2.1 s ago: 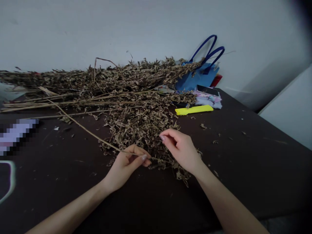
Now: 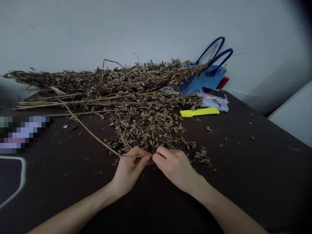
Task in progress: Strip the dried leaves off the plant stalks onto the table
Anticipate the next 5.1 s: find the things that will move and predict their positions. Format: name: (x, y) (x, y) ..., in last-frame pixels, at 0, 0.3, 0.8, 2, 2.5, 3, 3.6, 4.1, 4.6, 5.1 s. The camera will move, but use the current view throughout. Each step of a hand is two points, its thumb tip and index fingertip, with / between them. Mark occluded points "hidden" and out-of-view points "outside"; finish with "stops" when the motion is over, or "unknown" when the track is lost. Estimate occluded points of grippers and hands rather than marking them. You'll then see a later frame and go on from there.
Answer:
bent dried plant stalk: (108, 148) (109, 147) (109, 150) (108, 138) (85, 126) (99, 133) (99, 140) (99, 141) (99, 137) (100, 140)
left hand: (149, 157)/(151, 160) (149, 154)/(150, 157) (149, 156)/(150, 157) (128, 146)/(140, 149) (118, 130)/(125, 130) (141, 143)/(142, 136) (152, 155)/(151, 153) (151, 155)/(152, 155) (148, 153)/(150, 155) (151, 156)/(151, 152)
right hand: (154, 159)/(159, 165) (159, 154)/(158, 158) (166, 147)/(164, 150) (180, 146)/(178, 150) (176, 144)/(174, 146) (163, 151)/(161, 153) (158, 155)/(158, 157) (158, 155)/(160, 159) (161, 154)/(162, 158) (158, 155)/(159, 157)

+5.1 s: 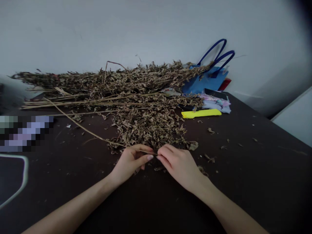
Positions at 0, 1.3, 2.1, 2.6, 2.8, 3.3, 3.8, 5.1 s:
bent dried plant stalk: (102, 139) (98, 144) (97, 140) (96, 138) (96, 138) (93, 144) (94, 141) (90, 143)
left hand: (153, 156)/(153, 152) (150, 151)/(149, 155) (151, 152)/(153, 158) (145, 145)/(143, 150) (143, 143)/(142, 148) (151, 151)/(149, 149) (151, 153)/(151, 155) (144, 145)/(144, 147)
right hand: (159, 156)/(160, 158) (160, 155)/(157, 155) (165, 149)/(163, 153) (178, 142)/(173, 143) (176, 147)/(172, 150) (166, 156)/(164, 160) (168, 157)/(160, 160) (171, 153)/(163, 155)

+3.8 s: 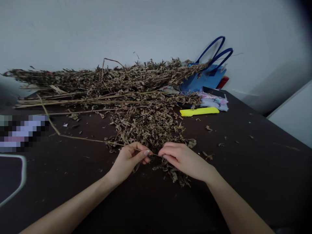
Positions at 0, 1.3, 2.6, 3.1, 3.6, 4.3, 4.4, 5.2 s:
bent dried plant stalk: (91, 140) (87, 142) (86, 143) (89, 141) (86, 144) (87, 142) stops
left hand: (150, 151)/(150, 153) (143, 144)/(142, 146) (145, 146)/(146, 149) (149, 150)/(149, 152) (145, 145)/(145, 148) (148, 149)/(148, 153) (148, 149)/(148, 153) (145, 146)/(145, 149)
right hand: (166, 154)/(159, 158) (169, 151)/(161, 153) (162, 151)/(154, 146) (163, 153)/(157, 156) (164, 150)/(154, 146) (163, 149)/(159, 153) (163, 149)/(159, 154) (166, 146)/(160, 150)

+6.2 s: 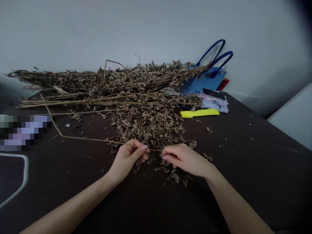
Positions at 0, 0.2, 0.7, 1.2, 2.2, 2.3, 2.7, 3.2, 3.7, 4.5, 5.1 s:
bent dried plant stalk: (91, 139) (92, 139) (92, 138) (91, 137) (100, 130) (101, 130) (109, 132) (121, 129) (191, 77) (232, 77) (236, 89)
left hand: (147, 147)/(146, 151) (149, 148)/(147, 152) (149, 150)/(148, 154) (151, 151)/(149, 155) (129, 135)/(133, 137) (134, 139)/(138, 140) (140, 143)/(146, 143) (143, 145)/(148, 139) (139, 140)/(142, 135) (129, 131)/(131, 130) (129, 131)/(132, 131)
right hand: (164, 157)/(162, 160) (165, 153)/(160, 151) (172, 157)/(172, 162) (176, 140)/(176, 144) (170, 152)/(165, 141) (165, 155)/(159, 145) (163, 156)/(157, 150) (162, 156)/(156, 156) (197, 129)/(193, 127) (239, 115)/(246, 113) (227, 99)/(220, 96)

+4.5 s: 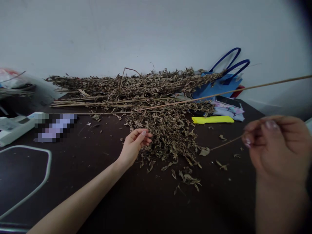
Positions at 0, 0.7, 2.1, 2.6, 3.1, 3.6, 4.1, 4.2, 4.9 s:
bent dried plant stalk: (253, 87) (256, 98) hidden hidden hidden hidden hidden hidden hidden
long straight dried plant stalk: (123, 114) (123, 114) (123, 114) (123, 114) (123, 114) (123, 114) (122, 112) (118, 102) (113, 88)
left hand: (146, 132)/(148, 132) (147, 133)/(149, 133) (146, 132)/(147, 132) (146, 132)/(148, 132) (142, 129)/(144, 128) (128, 118)/(129, 116) (129, 111)/(130, 108) (125, 106)/(127, 106) (114, 91)/(121, 89)
right hand: (261, 123)/(269, 122) (246, 107)/(238, 104) unknown

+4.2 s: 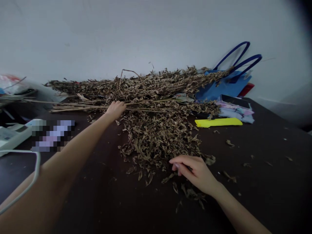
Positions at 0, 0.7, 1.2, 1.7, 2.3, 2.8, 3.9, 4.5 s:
long straight dried plant stalk: (116, 107) (108, 93) (144, 120) (143, 126) (140, 132) (145, 135) (130, 131) (132, 145)
left hand: (124, 110)/(126, 110) (110, 96)/(118, 94) (138, 119)/(145, 117) (137, 129)/(137, 121) (144, 136)/(145, 134) (145, 143)/(148, 139) (124, 125)/(126, 126) (145, 140)/(148, 141)
right hand: (179, 165)/(170, 164) (184, 158)/(177, 156) (200, 146)/(198, 136) (195, 149)/(190, 146) (189, 153)/(184, 149) (190, 154)/(185, 153) (204, 147)/(199, 145) (193, 163)/(188, 152)

